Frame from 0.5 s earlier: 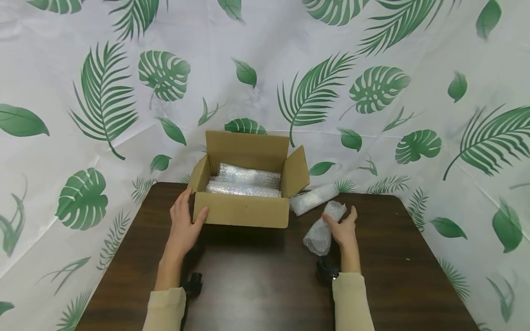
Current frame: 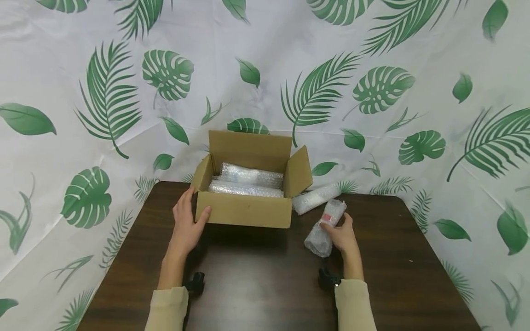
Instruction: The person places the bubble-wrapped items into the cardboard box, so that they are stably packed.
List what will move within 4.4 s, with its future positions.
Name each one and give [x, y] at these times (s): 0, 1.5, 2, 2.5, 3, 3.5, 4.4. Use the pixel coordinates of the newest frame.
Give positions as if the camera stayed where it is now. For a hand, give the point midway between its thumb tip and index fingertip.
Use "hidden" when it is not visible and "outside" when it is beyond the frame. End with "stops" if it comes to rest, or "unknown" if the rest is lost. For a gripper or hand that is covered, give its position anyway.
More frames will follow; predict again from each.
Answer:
bubble-wrapped item with red label: [325, 228] [340, 175] [317, 152] [268, 142] [241, 175] [241, 187] [247, 181]
right hand: [337, 219] [344, 169] [323, 144] [279, 143] [250, 174] [249, 183] [287, 151]

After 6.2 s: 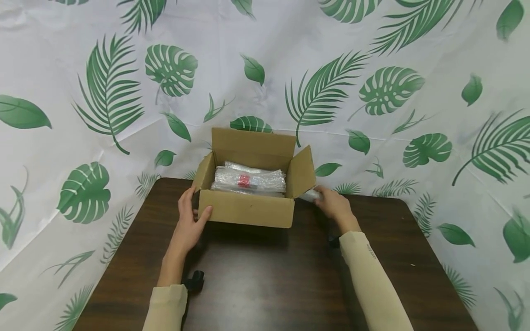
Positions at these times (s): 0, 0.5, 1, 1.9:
slim white bubble-wrapped item: [319, 198] [341, 179] [335, 136] [236, 150]
right hand: [317, 195] [336, 172] [339, 142] [250, 151]

